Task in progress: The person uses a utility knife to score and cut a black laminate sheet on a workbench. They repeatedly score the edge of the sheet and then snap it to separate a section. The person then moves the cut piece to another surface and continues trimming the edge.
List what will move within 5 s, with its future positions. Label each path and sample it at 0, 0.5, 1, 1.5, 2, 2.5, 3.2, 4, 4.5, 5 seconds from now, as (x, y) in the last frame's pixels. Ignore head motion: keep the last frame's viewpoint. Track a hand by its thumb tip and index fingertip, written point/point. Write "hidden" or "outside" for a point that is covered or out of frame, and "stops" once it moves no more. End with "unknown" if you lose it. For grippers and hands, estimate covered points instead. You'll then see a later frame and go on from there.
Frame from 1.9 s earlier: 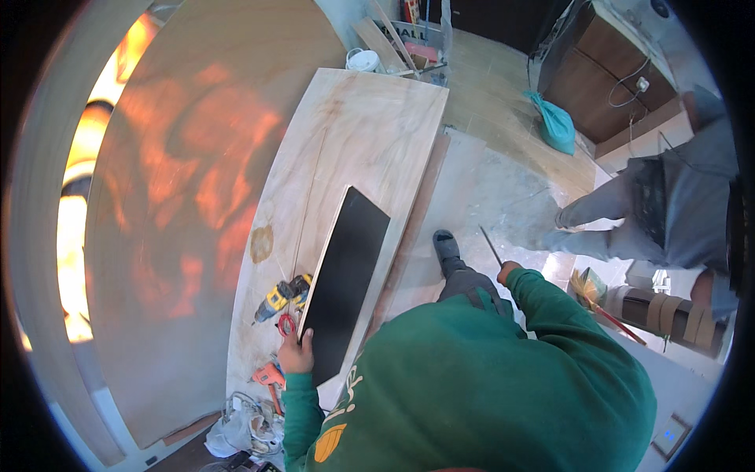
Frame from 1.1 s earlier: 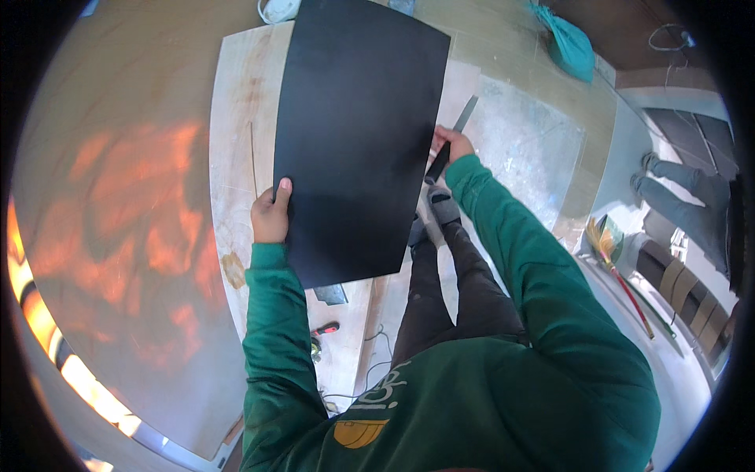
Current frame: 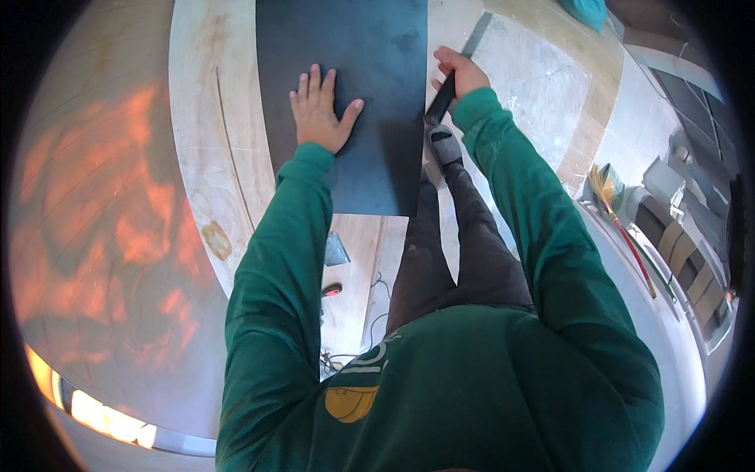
metal file with black handle: (458, 68) (460, 153) (435, 169) (435, 182) (435, 176) (433, 168) (430, 170) (430, 184) (426, 190) (427, 190)
right hand: (444, 57)/(441, 57) (452, 174)/(451, 186) (437, 187)/(422, 202) (438, 198)/(425, 214) (435, 188)/(426, 209) (432, 178)/(425, 201) (427, 171)/(424, 192) (423, 187)/(422, 205) (423, 197)/(421, 217) (425, 196)/(423, 218)

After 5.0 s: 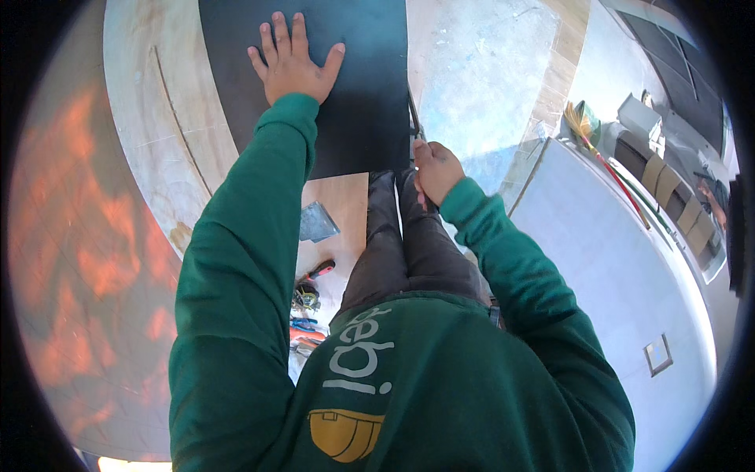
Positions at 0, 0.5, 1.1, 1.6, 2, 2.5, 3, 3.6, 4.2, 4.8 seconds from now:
metal file with black handle: (419, 136) (425, 149) (416, 149) (433, 153) (419, 166) (415, 160) (421, 164) (418, 175) (421, 176) (418, 193)
right hand: (418, 143)/(418, 168) (423, 163)/(420, 190) (412, 152)/(413, 176) (429, 169)/(424, 186) (412, 178)/(413, 196) (409, 166)/(410, 185) (419, 175)/(418, 197) (411, 184)/(413, 201) (416, 192)/(414, 211) (412, 200)/(413, 219)

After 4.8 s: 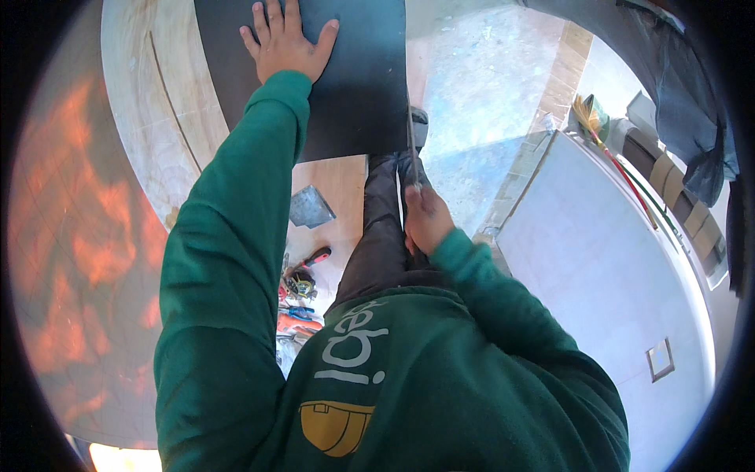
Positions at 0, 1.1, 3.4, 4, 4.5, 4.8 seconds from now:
metal file with black handle: (416, 177) (411, 174) (454, 19) outside outside outside
right hand: (410, 184)/(411, 205) (407, 184)/(408, 205) (451, 24)/(442, 48) outside outside outside

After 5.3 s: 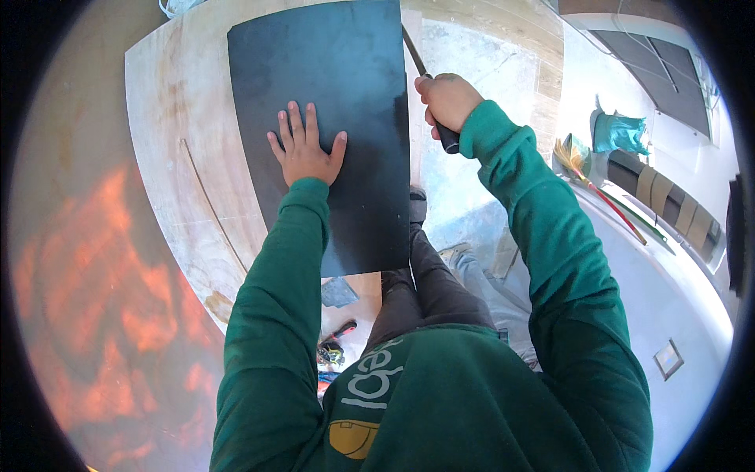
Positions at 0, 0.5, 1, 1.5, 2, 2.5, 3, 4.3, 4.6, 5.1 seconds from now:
metal file with black handle: (427, 81) (417, 93) (438, 92) (428, 113) (419, 118) (426, 120) (425, 120) (423, 148) (419, 157) (426, 150)
right hand: (412, 81)/(418, 104) (403, 95)/(414, 112) (426, 88)/(430, 110) (413, 112)/(416, 129) (412, 110)/(415, 131) (417, 110)/(418, 132) (417, 114)/(417, 136) (417, 141)/(418, 162) (407, 146)/(410, 165) (416, 146)/(416, 171)

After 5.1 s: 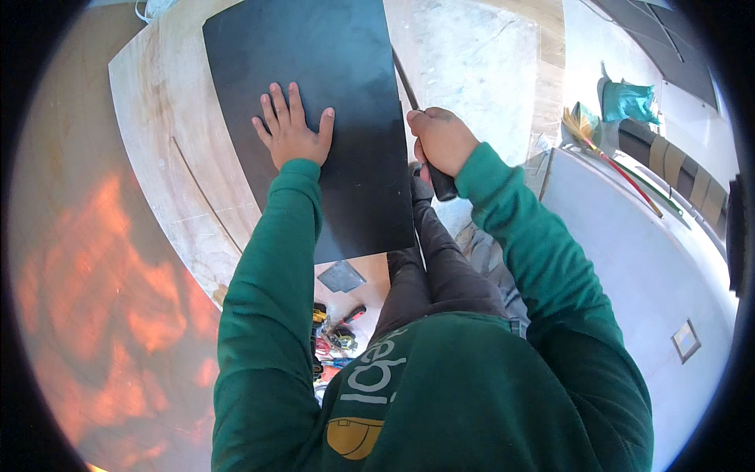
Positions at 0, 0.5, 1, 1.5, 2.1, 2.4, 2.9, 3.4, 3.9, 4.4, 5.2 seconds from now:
metal file with black handle: (419, 118) (410, 125) (427, 121) (422, 135) (414, 133) (420, 151) (417, 158) (417, 159) (413, 150) (416, 144) (416, 162)
right hand: (407, 114)/(410, 142) (399, 120)/(404, 138) (413, 133)/(416, 140) (426, 145)/(421, 163) (407, 132)/(411, 155) (414, 154)/(418, 179) (407, 153)/(412, 177) (413, 161)/(416, 184) (404, 151)/(412, 177) (406, 143)/(413, 166) (412, 158)/(413, 180)

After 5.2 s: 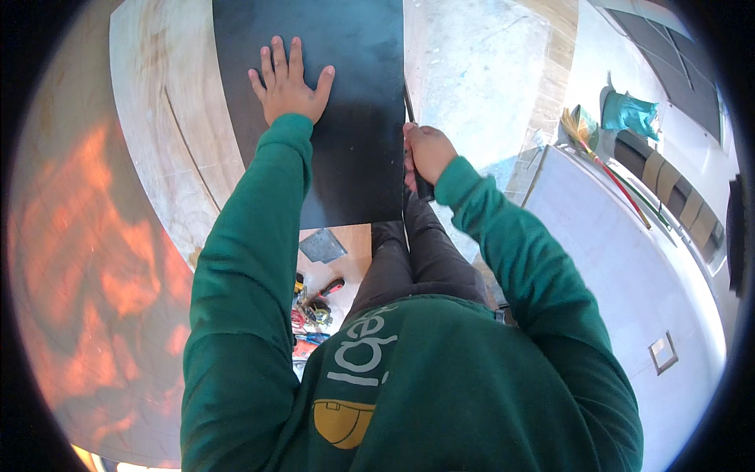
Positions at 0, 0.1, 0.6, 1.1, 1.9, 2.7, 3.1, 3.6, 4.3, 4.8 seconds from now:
metal file with black handle: (413, 130) (418, 137) (412, 153) (413, 143) (412, 160) (415, 167) (422, 165) (411, 199) (405, 136) (426, 204)
right hand: (409, 126)/(408, 148) (413, 138)/(410, 162) (406, 155)/(404, 178) (406, 140)/(404, 162) (406, 162)/(402, 182) (409, 169)/(405, 189) (412, 169)/(411, 191) (406, 198)/(404, 217) (395, 136)/(395, 156) (418, 206)/(415, 220)

